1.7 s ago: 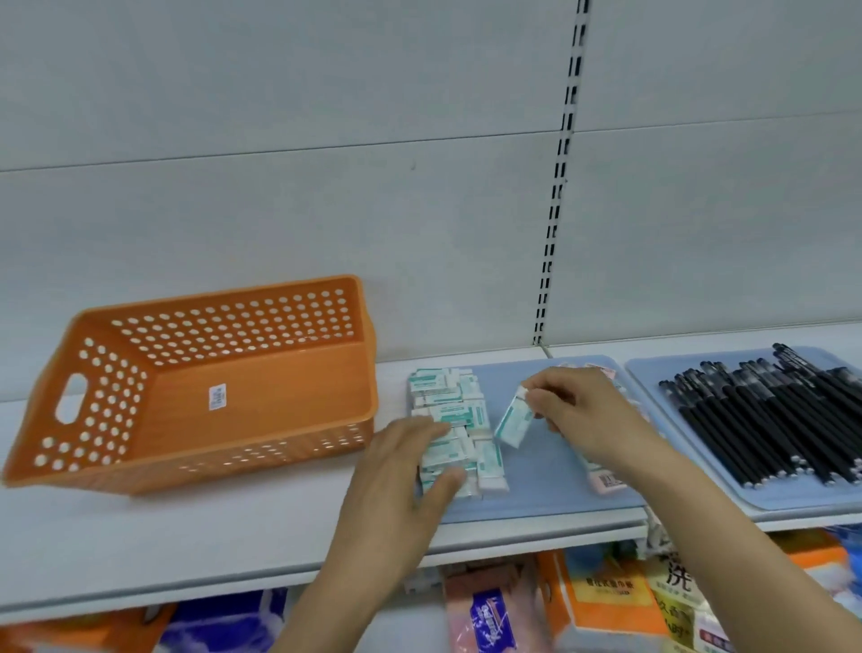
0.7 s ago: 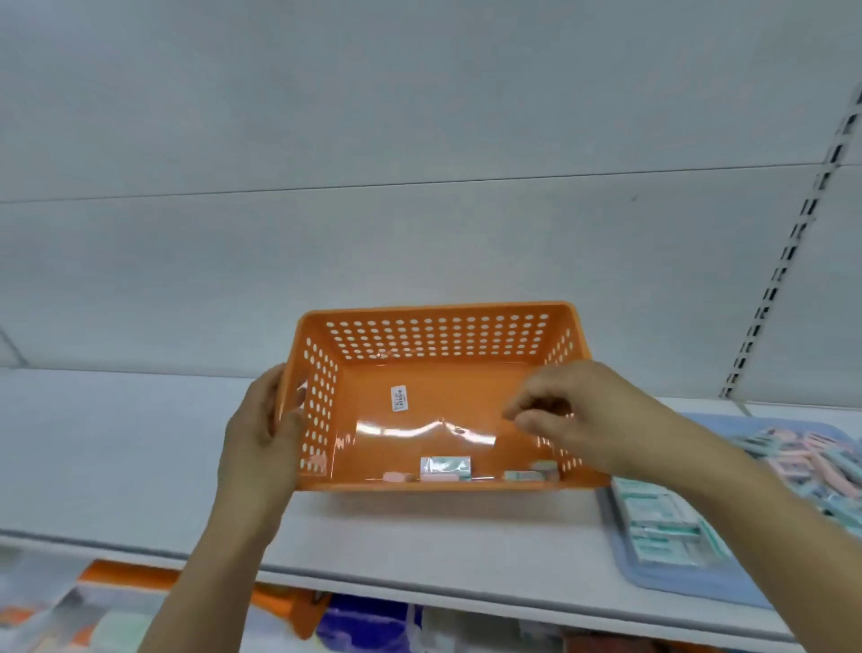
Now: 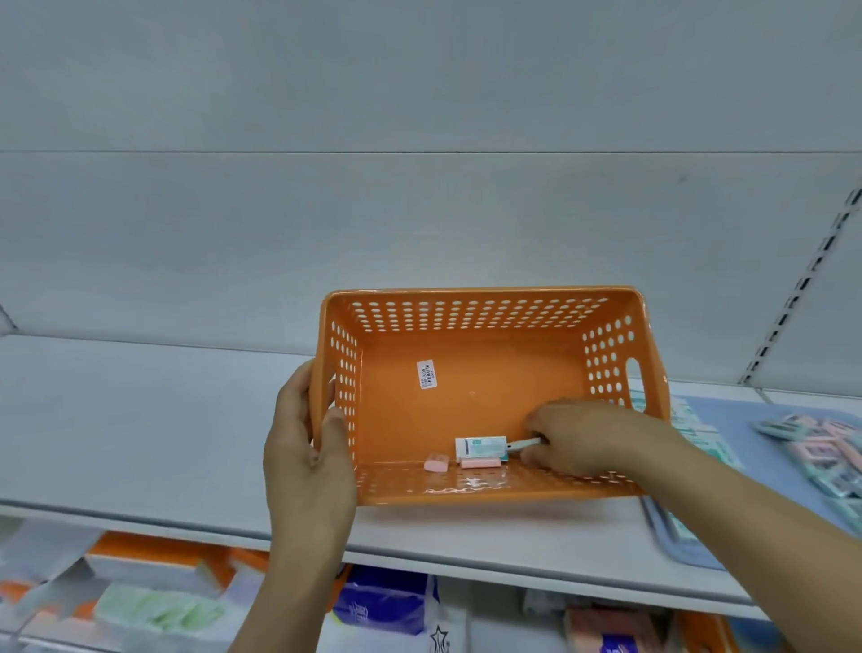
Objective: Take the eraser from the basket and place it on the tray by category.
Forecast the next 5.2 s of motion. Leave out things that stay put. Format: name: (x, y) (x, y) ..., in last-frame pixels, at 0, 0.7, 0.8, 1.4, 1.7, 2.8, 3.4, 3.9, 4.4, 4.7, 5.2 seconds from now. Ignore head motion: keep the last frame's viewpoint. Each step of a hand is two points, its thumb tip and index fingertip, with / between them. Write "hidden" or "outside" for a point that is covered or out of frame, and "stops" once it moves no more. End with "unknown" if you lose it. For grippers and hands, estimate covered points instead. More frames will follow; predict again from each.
orange perforated basket: (482, 394) (479, 382) (485, 378) (460, 373) (460, 373) (460, 373) (471, 377) (491, 400) (505, 402) (507, 402) (510, 395)
white and green eraser: (525, 443) (525, 430) (519, 380) (587, 297) (779, 322) (675, 417) hidden hidden hidden hidden hidden
white and green eraser: hidden hidden hidden (595, 365) (735, 414) hidden hidden hidden hidden hidden hidden
white and green eraser: (481, 448) (481, 448) (481, 448) (481, 448) (481, 448) (481, 448) (481, 448) (477, 454) (470, 432) (434, 441) (467, 439)
small pink eraser: (436, 463) (436, 463) (436, 463) (436, 463) (436, 463) (436, 463) (436, 463) (436, 463) (436, 463) (436, 474) (456, 423)
small pink eraser: (481, 463) (481, 463) (481, 463) (481, 463) (481, 463) (481, 463) (481, 463) (470, 455) (460, 448) hidden hidden
left hand: (330, 387)/(318, 360) (340, 365)/(328, 342) (347, 359)/(334, 334) (622, 370)/(617, 338) (782, 401)/(780, 381) (615, 446)/(592, 400) (353, 364)/(347, 347) (343, 395)/(334, 368) (345, 400)/(341, 378) (345, 398)/(335, 369) (347, 383)/(341, 357)
right hand: (513, 454)/(530, 450) (509, 426)/(550, 440) (504, 377)/(538, 413) (575, 289)/(578, 318) (787, 323)/(769, 350) (689, 408)/(687, 410) (551, 383)/(541, 385) (469, 465)/(491, 444) (461, 447)/(441, 419) (454, 445)/(412, 465) (452, 444)/(442, 434)

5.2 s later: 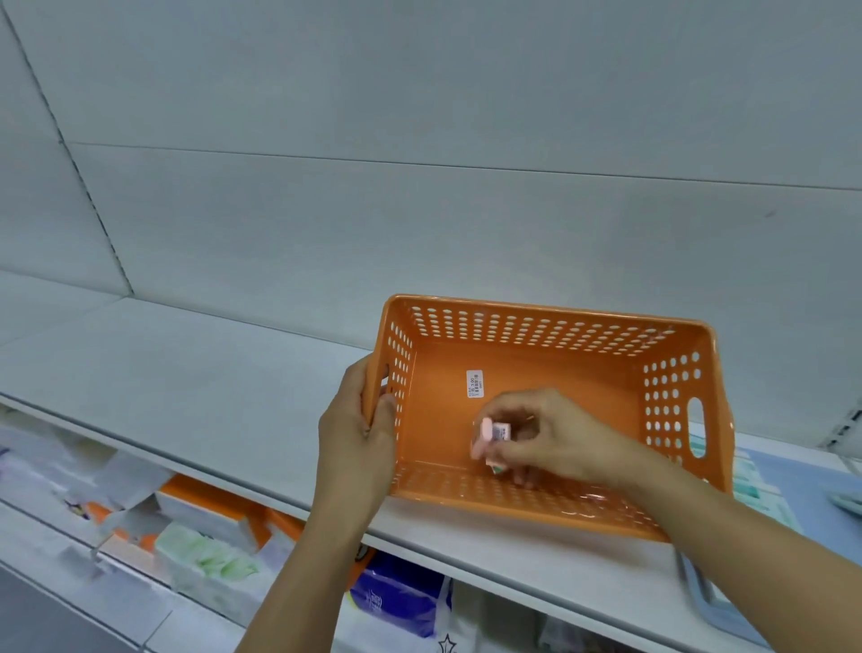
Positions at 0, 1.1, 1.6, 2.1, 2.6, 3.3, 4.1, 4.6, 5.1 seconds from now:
orange perforated basket: (545, 415) (493, 369) stops
white and green eraser: (497, 451) (538, 374) (536, 401) (556, 350) (858, 433) outside outside outside (777, 501)
small pink eraser: (488, 434) (546, 381) (554, 404) (577, 356) outside outside hidden hidden hidden
small pink eraser: hidden (461, 438) (465, 446) (483, 392) (851, 477) outside outside hidden hidden
left hand: (390, 378)/(387, 353) (464, 424)/(484, 414) (458, 440)/(460, 442) (478, 391)/(488, 389) (859, 476)/(845, 477) outside outside outside (781, 537)/(773, 488)
right hand: (480, 453)/(472, 441) (539, 373)/(542, 359) (542, 394)/(543, 379) (563, 354)/(567, 322) outside outside outside outside (808, 508)/(813, 544)

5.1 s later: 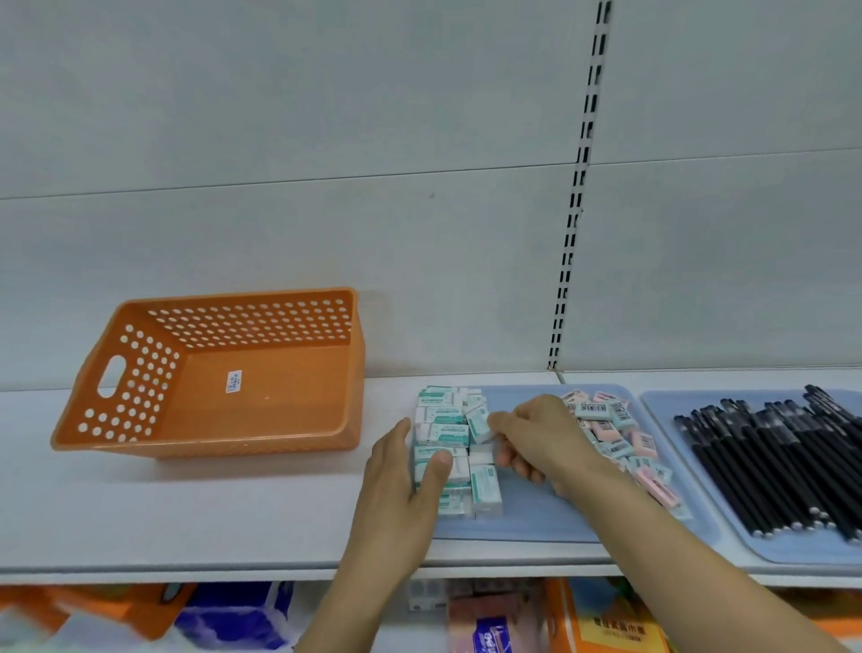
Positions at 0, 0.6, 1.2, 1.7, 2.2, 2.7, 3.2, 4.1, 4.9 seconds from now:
blue tray of erasers: (552, 464) (552, 464) (552, 464) (552, 464) (552, 464) (535, 464) (538, 461) (538, 482) (573, 555)
left hand: (445, 450)/(437, 414) (437, 383)/(430, 381) (439, 382)/(449, 378) (526, 499)/(464, 406) (533, 500)/(466, 404) (445, 425)/(403, 430) (437, 405)/(429, 447) (443, 410)/(424, 437) (480, 487)/(457, 443)
right hand: (495, 420)/(496, 447) (644, 395)/(637, 373) (608, 394)/(586, 384) (592, 491)/(590, 413) (588, 493)/(591, 412) (649, 438)/(659, 456) (640, 431)/(644, 459) (642, 436)/(665, 425) (721, 555)/(744, 505)

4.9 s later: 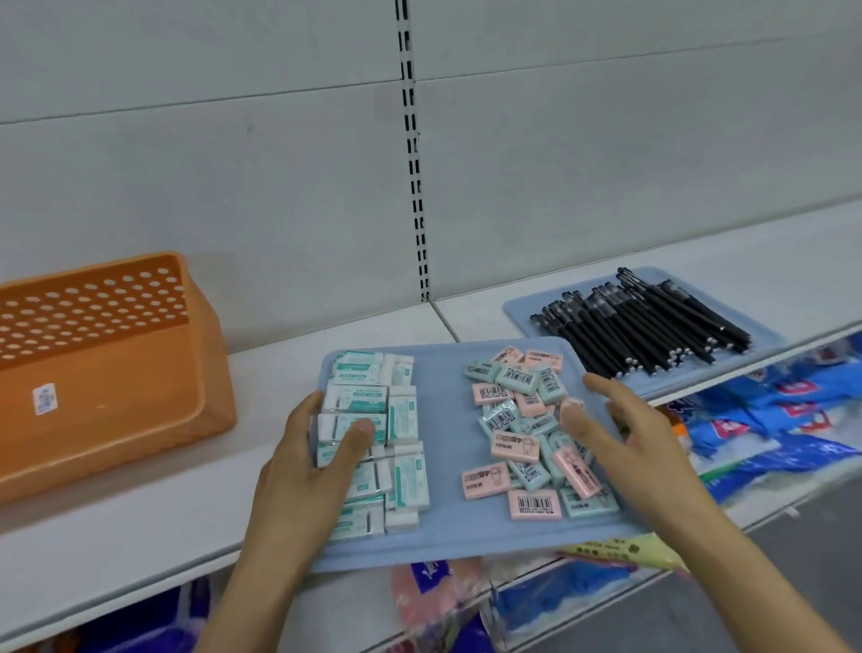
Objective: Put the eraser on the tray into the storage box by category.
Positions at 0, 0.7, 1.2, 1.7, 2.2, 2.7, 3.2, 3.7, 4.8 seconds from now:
blue tray of erasers: (461, 451) outside outside outside outside outside outside outside outside
left hand: (363, 420)/(337, 387) outside/(741, 609) outside outside outside outside outside outside outside
right hand: (565, 410)/(580, 368) outside outside outside outside outside outside outside outside

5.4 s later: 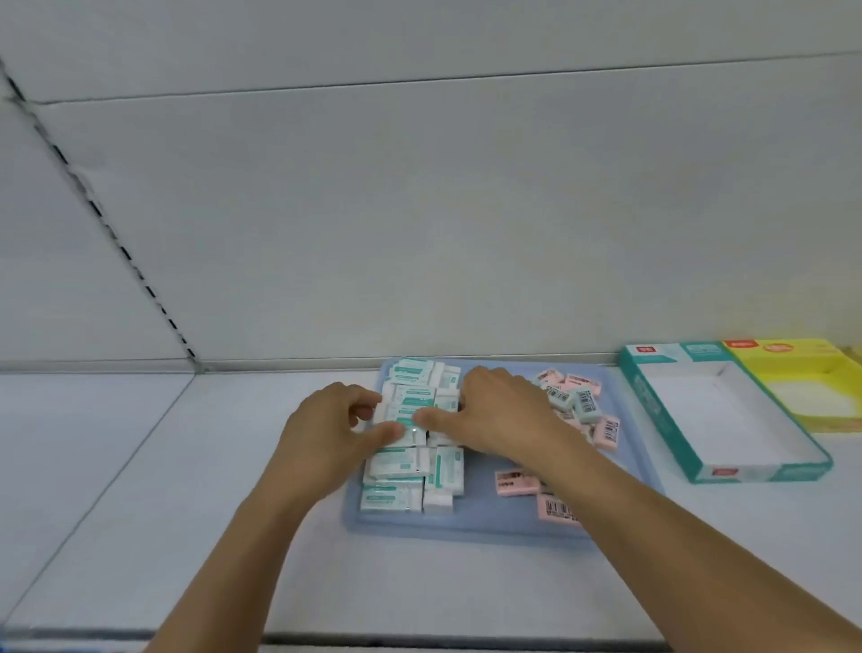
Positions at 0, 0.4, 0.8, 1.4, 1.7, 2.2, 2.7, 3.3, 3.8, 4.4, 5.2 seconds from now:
white and green eraser: (444, 408) (491, 352) (673, 380) (688, 386) (688, 386) (657, 386) (655, 384) (662, 382) stops
white and green eraser: (401, 417) (405, 397) (605, 322) (674, 351) (719, 350) (701, 382) (692, 381) (709, 381) stops
white and green eraser: hidden hidden hidden hidden hidden hidden hidden (447, 416) (455, 404) (675, 403) (673, 402)
white and green eraser: hidden hidden hidden hidden hidden hidden hidden (400, 396) (405, 382) (614, 366) (717, 373)
left hand: (402, 426)/(381, 399) (390, 409)/(366, 409) (596, 335)/(567, 340) (649, 356)/(639, 344) (689, 350)/(683, 340) (644, 375)/(645, 348) (637, 371)/(641, 350) (394, 395)/(392, 370) (403, 386)/(400, 377) (602, 373)/(609, 363) (667, 370)/(665, 351)
right hand: (411, 408)/(469, 411) (490, 356)/(520, 374) (690, 378)/(693, 383) (711, 338)/(677, 324) (712, 361)/(711, 342) (704, 374)/(683, 358) (717, 373)/(696, 376) (476, 390)/(465, 397) (454, 396)/(474, 414) (690, 398)/(675, 393) (717, 379)/(705, 357)

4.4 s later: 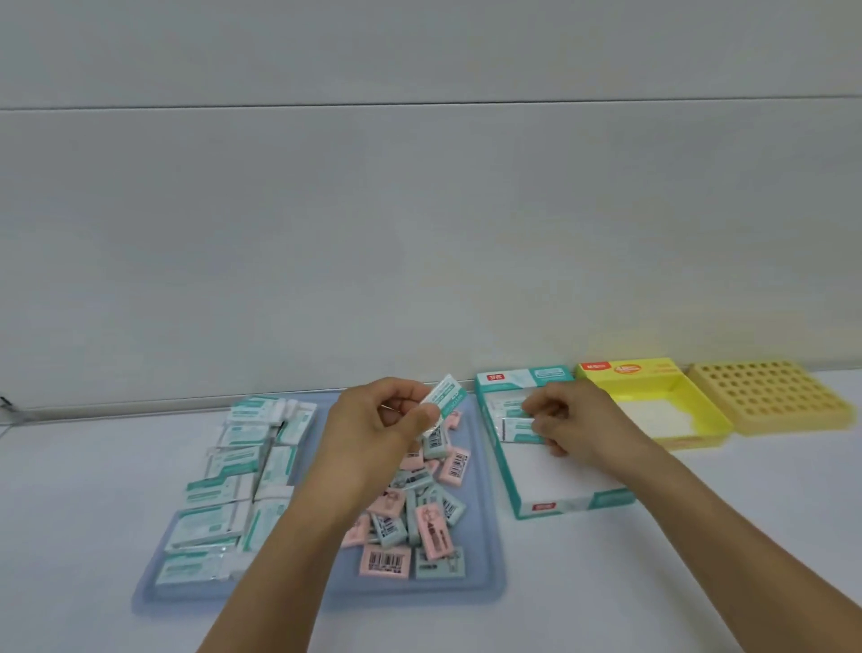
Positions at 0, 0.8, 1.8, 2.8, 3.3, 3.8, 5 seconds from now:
white and green eraser: (442, 400) (553, 399) (568, 424) stops
white and green eraser: hidden hidden hidden (259, 400) (354, 382) (536, 415) (528, 447)
white and green eraser: hidden hidden hidden (198, 378) (295, 403) (423, 389) (578, 440)
left hand: (434, 408)/(437, 397) (504, 399)/(506, 379) (320, 408)/(323, 380) (208, 387)/(194, 387) (314, 384)/(326, 390) (422, 390)/(445, 384) (529, 443)/(527, 408)
right hand: (541, 422)/(526, 418) (553, 405)/(547, 382) (417, 412)/(413, 406) (254, 404)/(283, 399) (349, 402)/(349, 377) (538, 426)/(529, 400) (576, 429)/(555, 407)

